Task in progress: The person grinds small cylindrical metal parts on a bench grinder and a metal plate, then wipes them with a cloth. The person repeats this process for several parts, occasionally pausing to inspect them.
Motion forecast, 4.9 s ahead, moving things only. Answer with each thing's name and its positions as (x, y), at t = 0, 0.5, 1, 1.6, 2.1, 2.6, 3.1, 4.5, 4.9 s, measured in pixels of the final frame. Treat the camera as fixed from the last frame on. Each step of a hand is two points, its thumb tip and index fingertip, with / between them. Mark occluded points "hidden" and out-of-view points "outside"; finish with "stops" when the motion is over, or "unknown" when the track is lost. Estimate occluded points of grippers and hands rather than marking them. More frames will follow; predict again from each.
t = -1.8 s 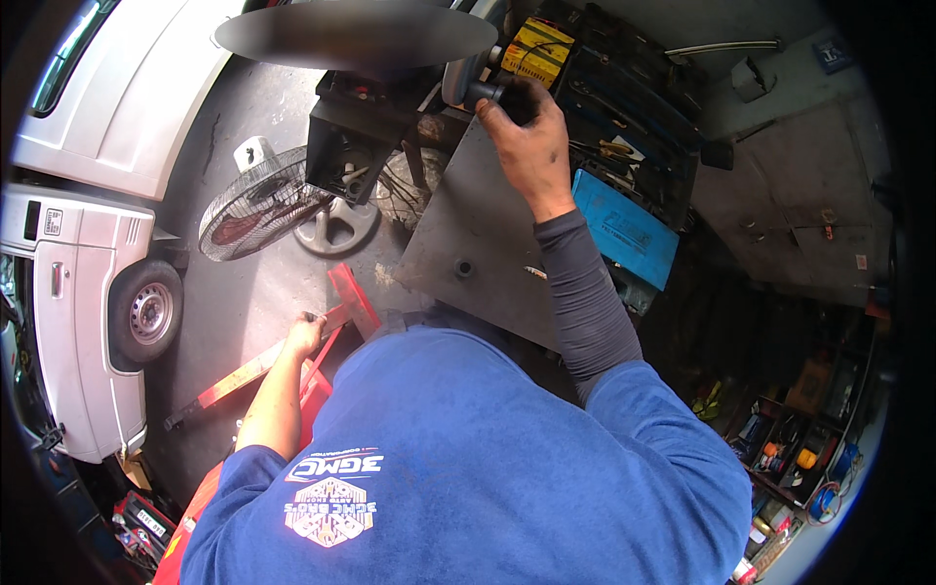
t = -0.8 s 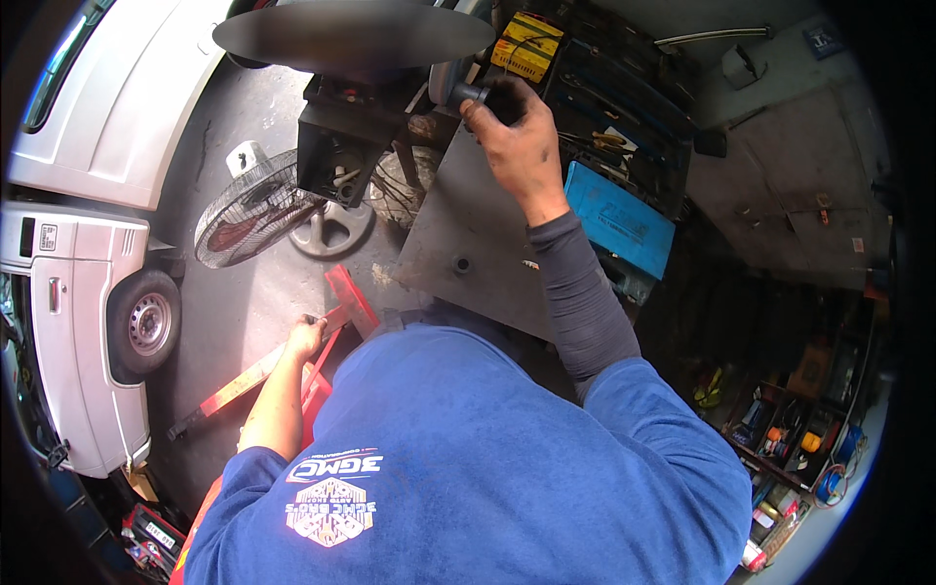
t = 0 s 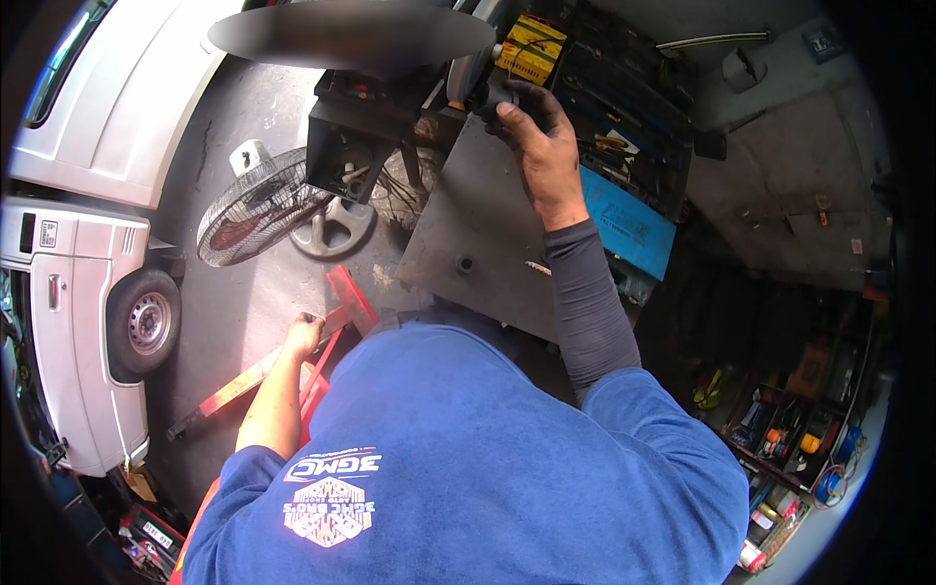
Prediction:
black cylindrical bushing: (499, 102) (498, 93) (492, 94) (504, 103) (506, 96) (492, 93) (490, 92) (500, 90) (503, 84)
left hand: (322, 320)/(313, 323) (321, 320)/(312, 324) (324, 319)/(315, 323) (326, 316)/(317, 320) (326, 317)/(316, 319) (323, 317)/(315, 319) (327, 311)/(318, 315) (333, 307)/(323, 311) (334, 300)/(324, 304)
right hand: (503, 107)/(507, 86) (483, 103)/(503, 83) (482, 98)/(496, 81) (500, 117)/(517, 91) (501, 109)/(518, 87) (475, 105)/(501, 80) (478, 106)/(500, 77) (481, 89)/(488, 84) (478, 86)/(485, 83)

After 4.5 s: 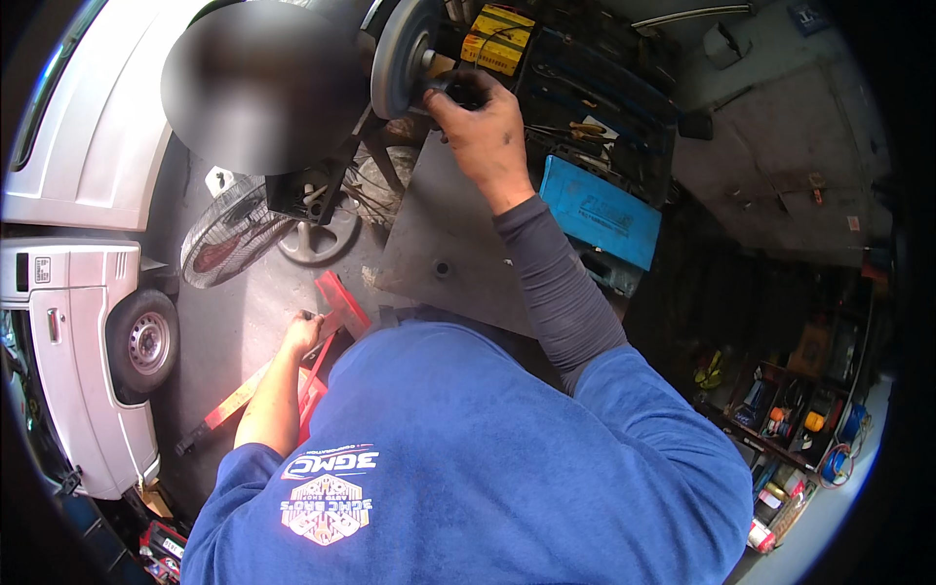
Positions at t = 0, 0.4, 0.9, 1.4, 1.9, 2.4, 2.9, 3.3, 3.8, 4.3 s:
black cylindrical bushing: (452, 92) (453, 85) (439, 110) (453, 114) (456, 105) (440, 90) (442, 111) (455, 129) (449, 99) (447, 98)
right hand: (430, 95)/(441, 87) (425, 92)/(436, 86) (416, 127)/(422, 100) (459, 131)/(456, 97) (477, 97)/(461, 95) (438, 88)/(452, 83) (426, 111)/(435, 109) (471, 107)/(453, 119) (458, 100)/(454, 87) (431, 102)/(443, 89)

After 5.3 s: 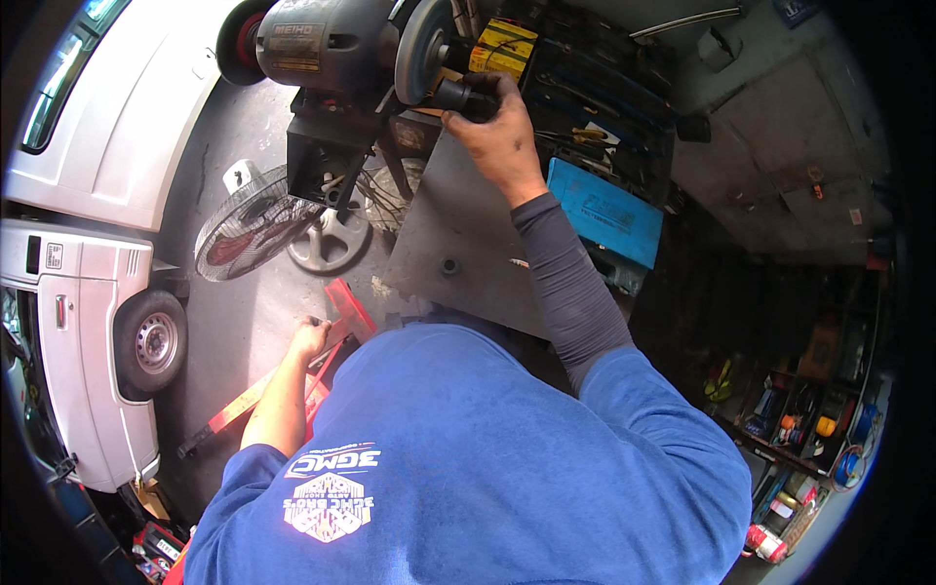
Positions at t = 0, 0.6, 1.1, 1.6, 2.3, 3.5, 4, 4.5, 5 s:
black cylindrical bushing: (462, 99) (446, 89) (482, 158) (501, 223) stops
black cylindrical bushing: (449, 266) (449, 266) (449, 266) (449, 266) (484, 284) (502, 293) (529, 297) hidden hidden
thin metal blade with orange end: (521, 263) (521, 263) (521, 263) (521, 263) (521, 263) (521, 263) (521, 263) (548, 285) (553, 296)
left hand: (327, 323)/(319, 326) (328, 327)/(319, 331) (334, 321)/(324, 323) (429, 292)/(412, 266) (489, 288)/(468, 269) (506, 294)/(483, 272) (525, 292)/(520, 271) (534, 280)/(533, 275) (559, 287)/(571, 277)
right hand: (448, 113)/(466, 82) (431, 111)/(453, 79) (480, 166)/(485, 150) (504, 231)/(506, 207) (542, 275)/(548, 259) (546, 277)/(548, 271) (580, 283)/(585, 273) (614, 280)/(611, 278) (590, 290)/(591, 290)

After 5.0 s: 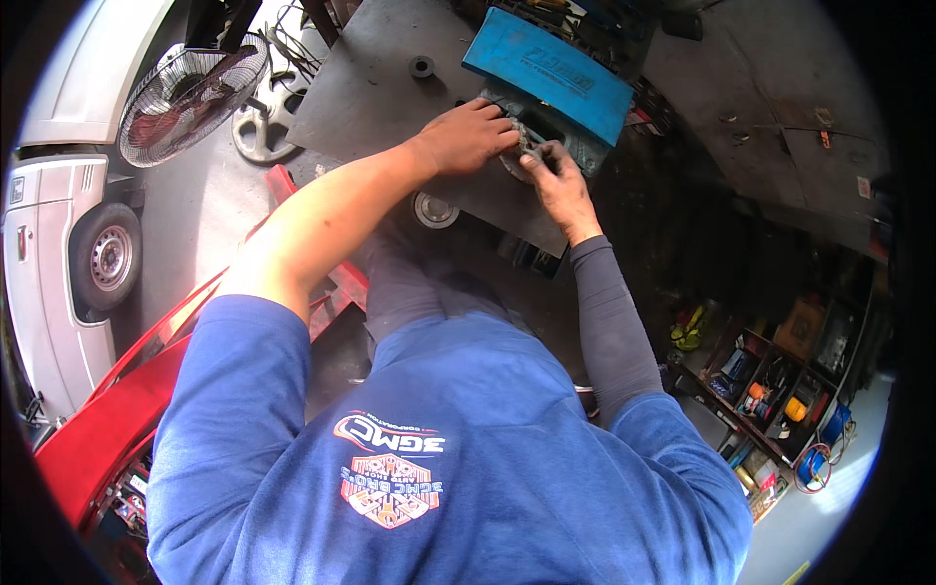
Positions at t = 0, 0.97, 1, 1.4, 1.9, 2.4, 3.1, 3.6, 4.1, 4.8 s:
thin metal blade with orange end: (486, 167) (492, 192) (491, 188) (451, 152) (429, 146) (424, 150) (421, 148) (419, 146) (428, 151) (427, 144)
dirty gray cloth: (521, 155) (491, 251) (489, 248) (446, 209) (432, 203) (421, 199) (424, 199) (432, 203) (440, 209) (457, 211)
left hand: (492, 152)/(508, 141) (491, 190)/(494, 174) (484, 180)/(482, 163) (413, 141)/(400, 138) (415, 142)/(402, 139) (415, 158)/(399, 139) (413, 158)/(401, 140) (413, 157)/(401, 140) (416, 155)/(405, 140) (420, 154)/(406, 142)
right hand: (528, 155)/(532, 159) (509, 209)/(509, 205) (506, 207)/(506, 201) (460, 181)/(469, 171) (435, 178)/(446, 165) (428, 176)/(438, 169) (427, 171)/(434, 166) (425, 168)/(436, 164) (433, 171)/(444, 168) (439, 174)/(454, 169)

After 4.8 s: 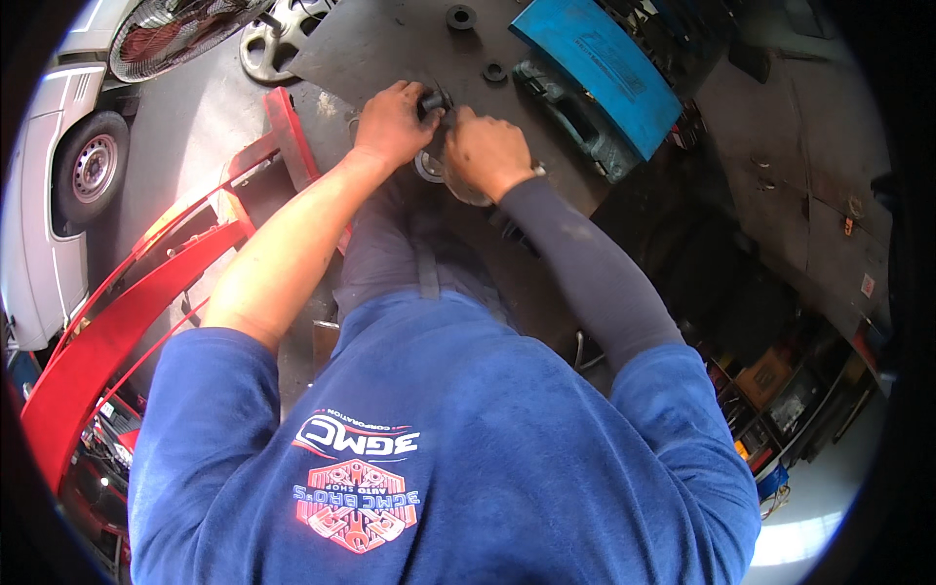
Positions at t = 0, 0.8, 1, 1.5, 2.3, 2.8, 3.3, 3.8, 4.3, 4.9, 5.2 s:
thin metal blade with orange end: (446, 102) (459, 115) (446, 91) (439, 77) (441, 75) (447, 67) (451, 86) (447, 88) (447, 91) (441, 87) (450, 100)
dirty gray cloth: (462, 181) (474, 191) (467, 169) (469, 153) (477, 144) (491, 138) (480, 166) (472, 166) (475, 170) (467, 168) (478, 187)
left hand: (436, 111)/(423, 95) (440, 111)/(426, 97) (441, 106)/(427, 91) (440, 99)/(426, 82) (444, 99)/(425, 80) (443, 93)/(425, 75) (433, 84)/(421, 82) stops
right hand: (452, 138)/(470, 136) (463, 138)/(480, 137) (457, 125)/(471, 119) (449, 110)/(468, 107) (451, 105)/(467, 98) (456, 94)/(468, 84) (460, 120)/(478, 109) (453, 121)/(469, 115) (452, 119)/(468, 119) (439, 114)/(455, 118) (451, 121)/(461, 123)

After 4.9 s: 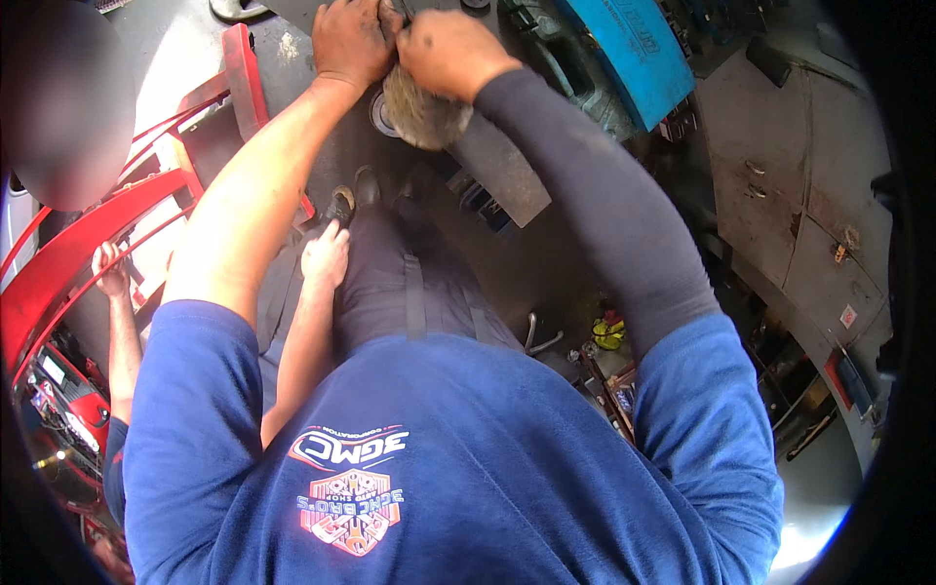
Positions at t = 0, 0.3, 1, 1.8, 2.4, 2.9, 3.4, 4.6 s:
thin metal blade with orange end: (407, 12) (415, 29) (416, 28) (414, 34) (398, 3) (409, 19) (418, 34) (415, 23)
dirty gray cloth: (424, 111) (435, 136) (430, 128) (430, 139) (418, 103) (422, 113) (433, 135) (432, 125)
right hand: (398, 41)/(418, 52) (412, 52)/(425, 58) (410, 50)/(424, 59) (408, 57)/(422, 64) (396, 41)/(413, 50) (403, 50)/(420, 60) (412, 59)/(426, 65) (414, 53)/(429, 60)

